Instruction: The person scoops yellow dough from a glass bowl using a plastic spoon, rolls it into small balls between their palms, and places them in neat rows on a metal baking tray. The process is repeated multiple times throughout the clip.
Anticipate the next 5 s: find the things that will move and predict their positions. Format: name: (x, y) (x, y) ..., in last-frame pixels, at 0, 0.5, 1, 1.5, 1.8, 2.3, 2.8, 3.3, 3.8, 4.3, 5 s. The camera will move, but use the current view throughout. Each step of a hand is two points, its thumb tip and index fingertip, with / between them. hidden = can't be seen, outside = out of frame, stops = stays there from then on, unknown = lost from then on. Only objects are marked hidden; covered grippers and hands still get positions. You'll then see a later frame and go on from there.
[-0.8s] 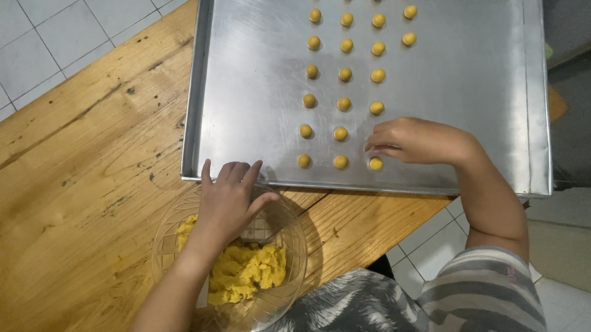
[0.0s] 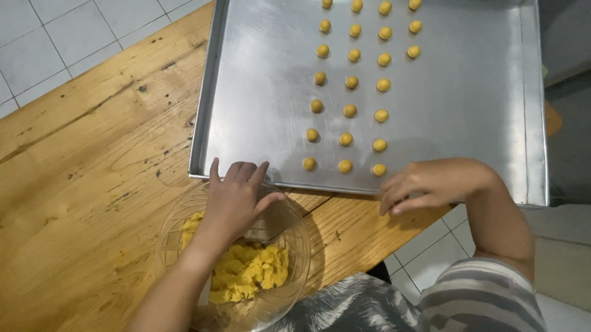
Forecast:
metal baking tray: (371, 90) (372, 90) (361, 99) (346, 98) (346, 100) (340, 104) stops
yellow dough ball: (414, 52) (414, 52) (414, 52) (414, 52) (414, 52) (414, 52) (390, 89) (387, 95) stops
yellow dough ball: (416, 27) (416, 27) (416, 27) (416, 27) (416, 27) (416, 27) (414, 49) (413, 63) (412, 73) (409, 74) (405, 76)
right hand: (387, 213)/(377, 214) (428, 205)/(432, 209) (386, 214)/(374, 208) (317, 206)/(320, 199) (339, 242)/(330, 215) (331, 210)/(314, 183) (396, 84)/(390, 79) (395, 90)/(388, 88) (418, 68)/(408, 61) (417, 72)/(410, 71) (413, 74)/(406, 72)

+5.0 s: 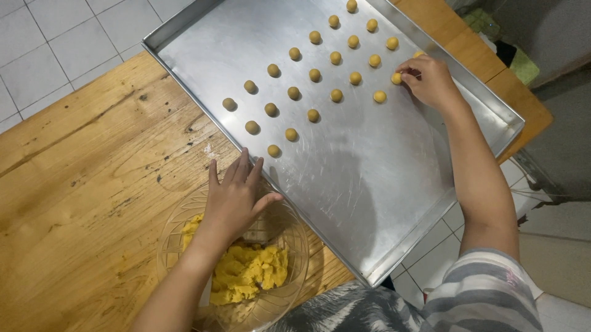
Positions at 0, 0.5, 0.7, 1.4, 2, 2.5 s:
yellow dough ball: (418, 55) (418, 55) (421, 60) (416, 64) (408, 90) (392, 129)
translucent plastic spoon: (205, 291) (205, 291) (205, 291) (205, 291) (205, 291) (217, 235)
left hand: (282, 197)/(260, 157) (282, 197)/(261, 158) (282, 196)/(261, 158) (281, 198)/(261, 158) (273, 211)/(253, 163) (227, 274)/(210, 255)
right hand: (402, 75)/(395, 74) (430, 58)/(427, 43) (428, 62)/(423, 49) (425, 65)/(420, 52) (427, 85)/(409, 73) (324, 186)/(313, 168)

